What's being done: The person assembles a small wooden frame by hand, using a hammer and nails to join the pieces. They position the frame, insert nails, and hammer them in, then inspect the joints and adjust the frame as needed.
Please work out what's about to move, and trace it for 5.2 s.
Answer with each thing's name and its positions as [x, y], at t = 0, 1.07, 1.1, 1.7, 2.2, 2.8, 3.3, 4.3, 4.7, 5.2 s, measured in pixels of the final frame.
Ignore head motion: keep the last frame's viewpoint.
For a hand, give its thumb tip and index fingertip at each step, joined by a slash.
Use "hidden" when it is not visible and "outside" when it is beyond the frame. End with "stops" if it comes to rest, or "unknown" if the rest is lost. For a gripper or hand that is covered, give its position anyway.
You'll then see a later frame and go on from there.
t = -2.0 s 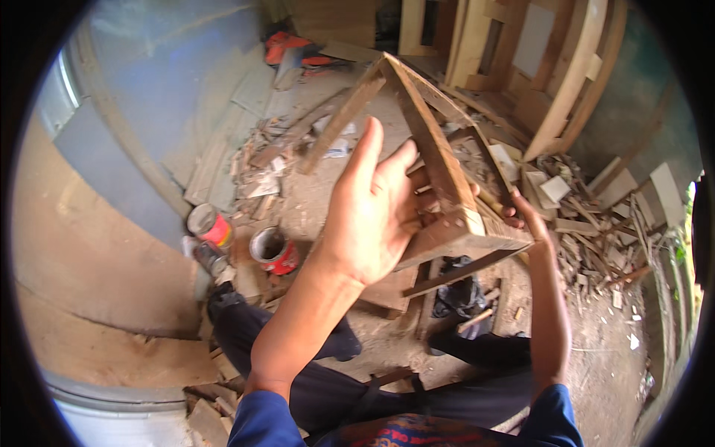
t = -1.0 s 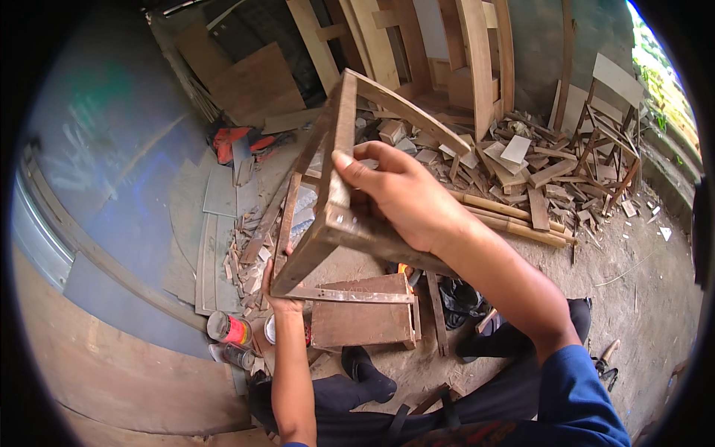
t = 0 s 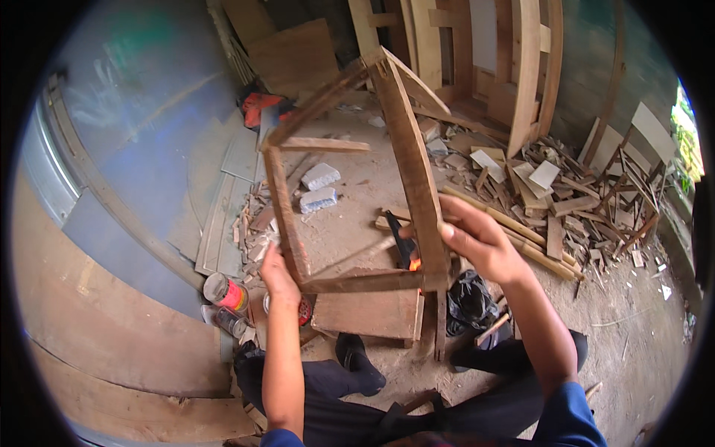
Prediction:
four-legged wooden frame: [357, 184] [365, 221] [362, 225] [367, 244] [320, 265] [340, 253] [355, 257] [337, 259] [337, 256] [329, 261]
left hand: [271, 242]/[293, 238] [244, 197]/[269, 202] [242, 196]/[268, 203] [240, 185]/[265, 186] [279, 155]/[279, 154] [365, 172]/[356, 162] [390, 250]/[388, 227] [394, 327]/[385, 310] stops
right hand: [442, 228]/[420, 205] [458, 149]/[437, 160] [459, 149]/[439, 160] [469, 165]/[447, 171] [416, 249]/[402, 254] [422, 267]/[400, 279] [462, 291]/[456, 293] [470, 310]/[471, 307] [470, 315]/[470, 315] [467, 317]/[466, 314]

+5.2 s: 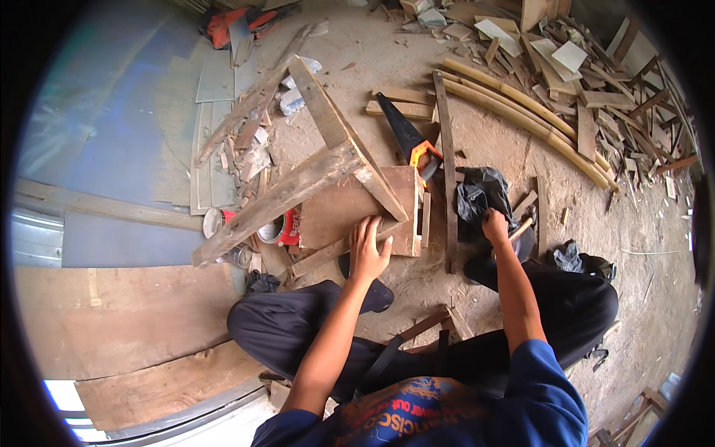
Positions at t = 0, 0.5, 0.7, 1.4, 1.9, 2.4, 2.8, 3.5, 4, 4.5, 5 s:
wooden-handled claw hammer: [521, 229] [521, 229] [521, 229] [521, 229] [521, 229] [521, 229] [521, 229] [526, 230] [533, 220] [499, 100] [440, 90]
small metal nail: hidden [424, 122] [375, 127] [358, 138] [355, 140] [345, 141] [359, 141] [357, 139] [364, 140] stops
left hand: [390, 238]/[380, 217] [340, 175]/[346, 165] [332, 127]/[342, 117] [350, 152]/[359, 140] [352, 153]/[359, 141] [356, 154]/[356, 144] [359, 149]/[355, 147] [358, 151]/[351, 149] [364, 151]/[358, 146] [361, 154]/[356, 148] [367, 150]/[364, 145]
right hand: [487, 216]/[486, 213] [439, 129]/[435, 120] [397, 130]/[390, 120] [367, 131]/[361, 121] [369, 138]/[361, 124] [367, 141]/[351, 129] [428, 117]/[427, 98] [504, 237]/[511, 244] [541, 216]/[534, 218] [506, 141]/[505, 142] [530, 199]/[531, 148]

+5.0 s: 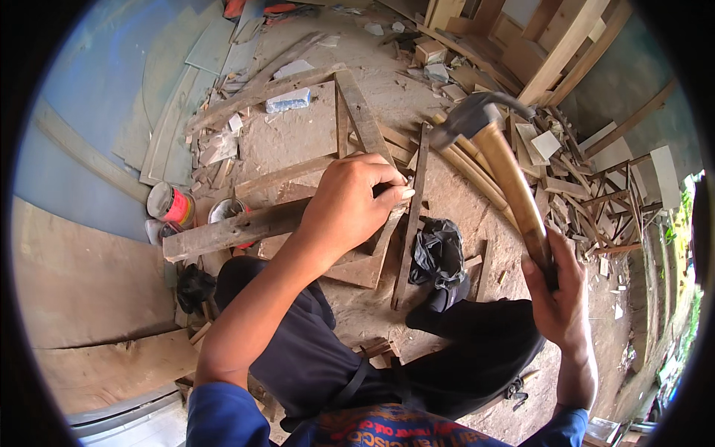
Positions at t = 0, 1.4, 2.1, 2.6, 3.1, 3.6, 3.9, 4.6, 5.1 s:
wooden-handled claw hammer: [508, 179] [490, 192] [481, 175] [463, 201] [469, 206] [484, 196] [471, 194] [494, 178] [500, 195]
left hand: [404, 192]/[399, 184] [403, 187]/[394, 180] [398, 186]/[391, 181] [401, 187]/[393, 180] [396, 213]/[357, 165] [403, 216]/[359, 197] stops
right hand: [526, 264]/[535, 230] [507, 265]/[517, 235] [512, 258]/[514, 230] [500, 268]/[504, 239] [503, 271]/[507, 244] [511, 270]/[516, 251] [507, 271]/[511, 248] [514, 260]/[520, 245] [498, 270]/[507, 259]

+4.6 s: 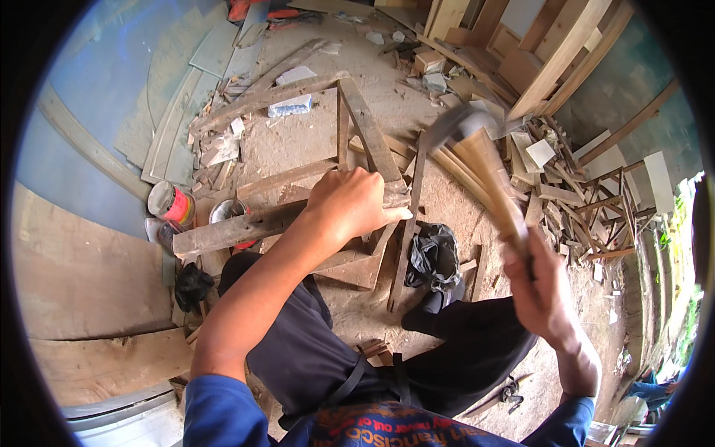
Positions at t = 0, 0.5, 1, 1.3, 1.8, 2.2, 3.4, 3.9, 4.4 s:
wooden-handled claw hammer: [492, 179] [497, 195] [468, 216] [468, 206] [481, 200] [618, 152] [466, 202] [498, 198] [464, 219]
right hand: [511, 254]/[516, 241] [495, 264]/[504, 254] [494, 275]/[503, 265] [495, 263]/[504, 257] [502, 272]/[509, 258] [529, 243]/[532, 232] [500, 263]/[506, 255] [502, 264]/[508, 260] [501, 272]/[507, 262]

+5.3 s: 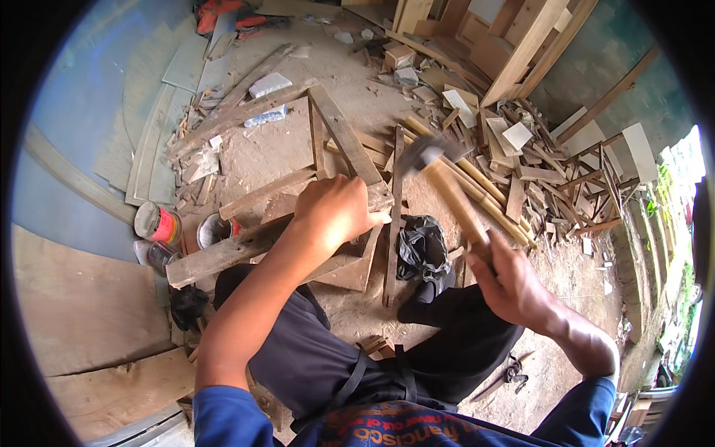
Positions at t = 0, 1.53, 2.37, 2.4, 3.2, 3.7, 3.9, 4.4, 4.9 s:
four-legged wooden frame: [281, 190] [285, 188] [279, 232] [280, 231] [348, 176] [309, 118] [278, 83] [219, 100] [263, 111]
wooden-handled claw hammer: [452, 199] [454, 247] [461, 247] [461, 249] hidden hidden hidden hidden hidden
left hand: [385, 219]/[346, 205] [297, 237]/[274, 210] [214, 290]/[189, 230] [215, 291]/[188, 230] [192, 305]/[207, 241] [166, 130]/[202, 138] [163, 115]/[191, 123] [138, 147]/[166, 152] [157, 134]/[185, 148]
right hand: [471, 259]/[484, 253] [458, 269]/[460, 278] [467, 254]/[469, 250] [467, 256]/[468, 253] [462, 171]/[447, 183] [436, 51]/[412, 85] [366, 22]/[379, 60] [292, 21]/[318, 39] [345, 60]/[350, 92]

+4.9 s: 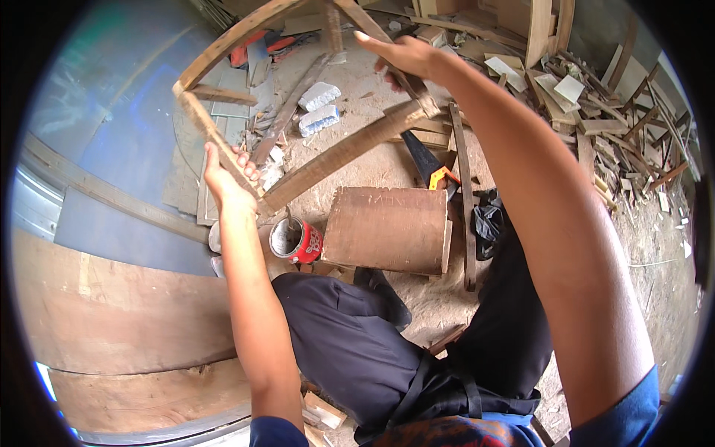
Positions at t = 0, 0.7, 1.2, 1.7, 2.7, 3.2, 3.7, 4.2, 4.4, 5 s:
four-legged wooden frame: [299, 101] [341, 99] [348, 117] [357, 110] [359, 130] [361, 127] [314, 115] [296, 171] [296, 134] [323, 112]
left hand: [207, 141]/[236, 149] [243, 131]/[280, 144] [222, 146]/[272, 134] [240, 144]/[261, 137] [249, 140]/[283, 154] [258, 127]/[280, 142] [281, 69]/[259, 78] [306, 79]/[308, 58] [282, 27]/outside [311, 219]/[306, 219]
right hand: [358, 37]/[380, 67] [438, 59]/[432, 93] [451, 75]/[443, 107] [495, 59]/[444, 78] [440, 100]/[443, 94] [447, 96]/[449, 97] [454, 83]/[499, 43] [374, 96]/[396, 83] [395, 91]/[414, 94] [423, 157]/[424, 161]

